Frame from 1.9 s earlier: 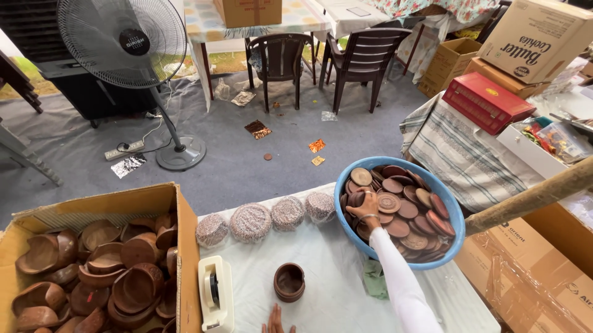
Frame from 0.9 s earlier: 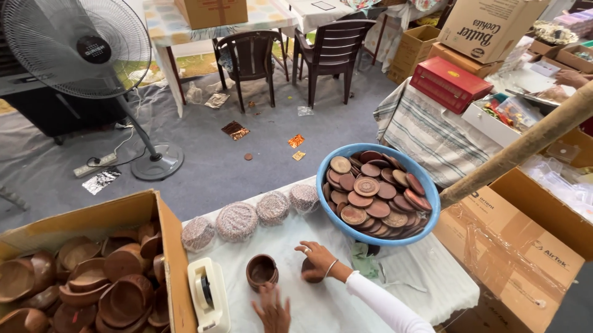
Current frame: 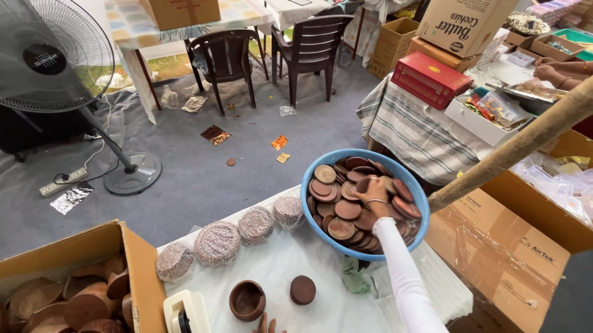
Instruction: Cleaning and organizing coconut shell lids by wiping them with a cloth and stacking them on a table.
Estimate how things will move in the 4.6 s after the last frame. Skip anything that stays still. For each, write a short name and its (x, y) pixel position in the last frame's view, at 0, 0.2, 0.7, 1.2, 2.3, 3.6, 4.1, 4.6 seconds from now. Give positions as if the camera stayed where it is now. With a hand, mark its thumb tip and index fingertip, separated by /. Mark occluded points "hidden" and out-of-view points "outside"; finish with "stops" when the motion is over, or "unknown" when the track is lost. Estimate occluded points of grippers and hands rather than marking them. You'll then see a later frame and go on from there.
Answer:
handful of small dark lids: hidden hidden hidden (387, 204) (338, 205) (341, 197) (314, 202) (316, 204)
right hand: (350, 195)/(365, 174) (358, 206)/(374, 184) (352, 200)/(367, 184) (388, 215)/(376, 196) (342, 214)/(335, 206) (334, 206)/(334, 187) (308, 204)/(324, 190) (327, 216)/(310, 201)

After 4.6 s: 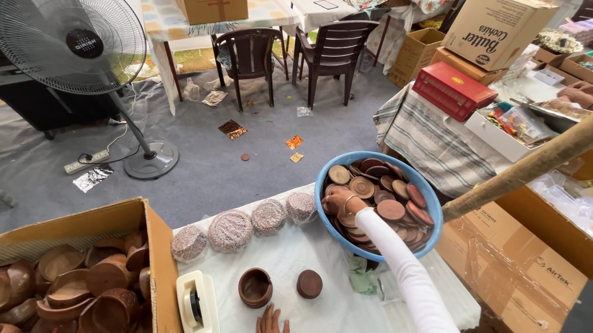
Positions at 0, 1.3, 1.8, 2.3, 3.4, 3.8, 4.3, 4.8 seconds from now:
handful of small dark lids: (331, 205) (345, 191) (351, 189) (339, 199) (333, 210) (295, 254) (291, 251) (289, 250)
right hand: (341, 218)/(324, 201) (341, 201)/(341, 183) (357, 180)/(347, 176) (338, 212)/(342, 191) (325, 223)/(327, 204) (298, 267)/(288, 250) (294, 289)/(293, 269) (302, 253)/(312, 237)

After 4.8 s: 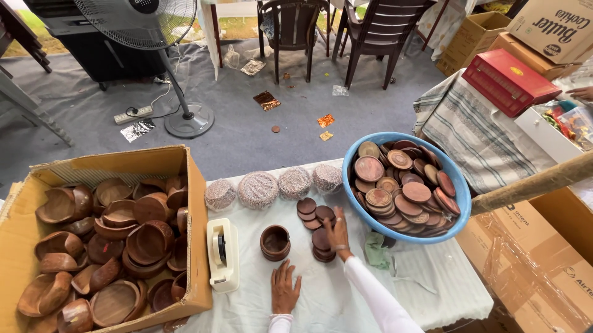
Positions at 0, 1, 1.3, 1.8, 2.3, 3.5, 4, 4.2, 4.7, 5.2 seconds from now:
green wiping cloth: (376, 252) (371, 243) (361, 258) (362, 265) (365, 268) (303, 258) (307, 263) (308, 254) (310, 256) (309, 266)
dark brown round lid: hidden (320, 250) (333, 248) (325, 249) (328, 256) (302, 265) (303, 260) (304, 263) (304, 261) (303, 258)
stack of dark round lids: (322, 243) (326, 221) stops
handful of small dark lids: (314, 214) (314, 201) stops
left hand: (300, 276)/(292, 266) (312, 270)/(308, 251) (329, 260)/(327, 241) (334, 267)/(326, 251) (323, 261)/(321, 245) (295, 259)/(299, 254) (296, 257)/(298, 249) stops
right hand: (326, 219)/(337, 207) (350, 253)/(357, 239) (354, 265)/(364, 249) (355, 269)/(364, 263) (355, 269)/(367, 266) (308, 261)/(300, 249) (308, 267)/(301, 260) (309, 257)/(303, 250) (311, 262)/(306, 254) (309, 268)/(302, 261)

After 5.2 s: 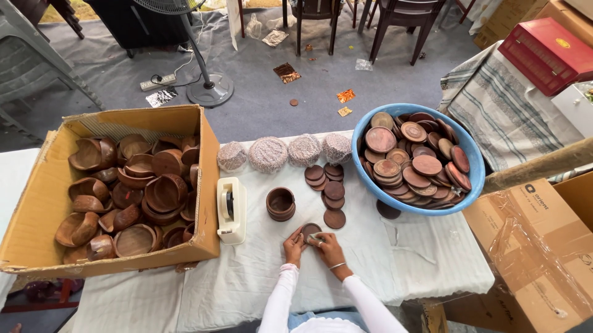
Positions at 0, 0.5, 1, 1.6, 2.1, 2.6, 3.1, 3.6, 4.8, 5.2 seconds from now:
green wiping cloth: (315, 240) (309, 232) (307, 224) (309, 222) (317, 227) (316, 229) (317, 222) (310, 223) (310, 223) (324, 232)
right hand: (316, 243)/(309, 236) (309, 235)/(305, 230) (309, 228)/(304, 223) (311, 225)/(307, 220) (318, 232)/(312, 227) (318, 233)/(312, 228) (314, 227)/(312, 224) (312, 228)/(311, 223) (311, 226)/(310, 225) (328, 237)/(320, 233)

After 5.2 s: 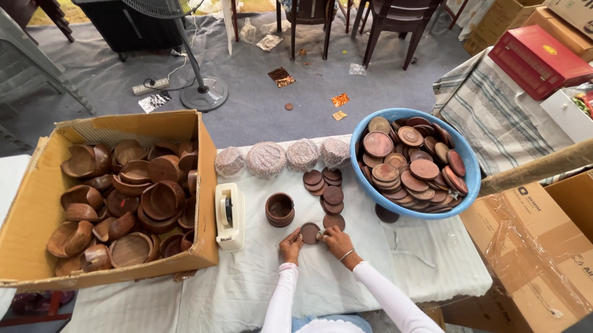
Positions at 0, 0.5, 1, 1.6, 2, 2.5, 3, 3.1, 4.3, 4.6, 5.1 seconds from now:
green wiping cloth: (321, 236) (309, 233) (307, 229) (312, 237) (307, 226) (311, 228) (318, 228) (317, 224) (316, 229) (311, 216) (300, 224)
right hand: (325, 241)/(317, 237) (311, 240)/(305, 233) (311, 236)/(305, 229) (315, 240)/(307, 236) (311, 231)/(306, 225) (316, 236)/(306, 227) (323, 239)/(308, 229) (317, 237)/(305, 225) (323, 233)/(312, 224) (314, 225)/(305, 212) (307, 236)/(297, 220)

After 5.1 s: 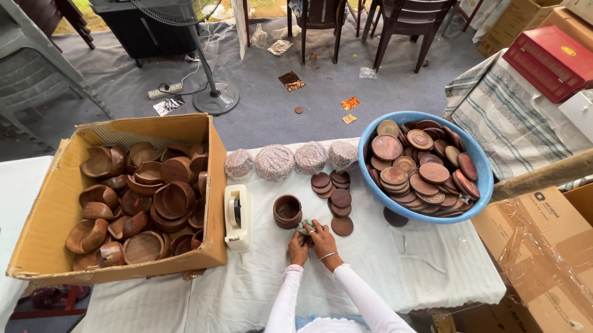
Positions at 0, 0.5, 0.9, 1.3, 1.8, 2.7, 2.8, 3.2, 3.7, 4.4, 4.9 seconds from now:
green wiping cloth: (307, 228) (313, 225) (312, 225) (307, 228) (306, 230) (317, 228) (321, 227) (302, 227) (290, 216) (294, 225) (285, 225)
dark brown round lid: (306, 238) (307, 233) (307, 234) (306, 237) (306, 238) (309, 223) (310, 223) (307, 237) (287, 218) (290, 230) (278, 225)
left hand: (310, 238)/(306, 230) (310, 238)/(306, 230) (311, 237)/(306, 229) (311, 237)/(306, 230) (310, 239)/(304, 228) (300, 220)/(304, 220) (301, 219)/(306, 222) (300, 226)/(302, 230) (281, 213)/(285, 215) (282, 213)/(285, 216) (266, 216)/(273, 211)
right hand: (313, 240)/(303, 223) (315, 232)/(313, 222) (315, 233)/(309, 220) (311, 235)/(305, 224) (313, 236)/(304, 223) (310, 240)/(322, 222) (312, 238)/(325, 220) (306, 224)/(306, 219) (292, 214)/(290, 204) (286, 215)/(278, 210) (283, 224)/(282, 212)

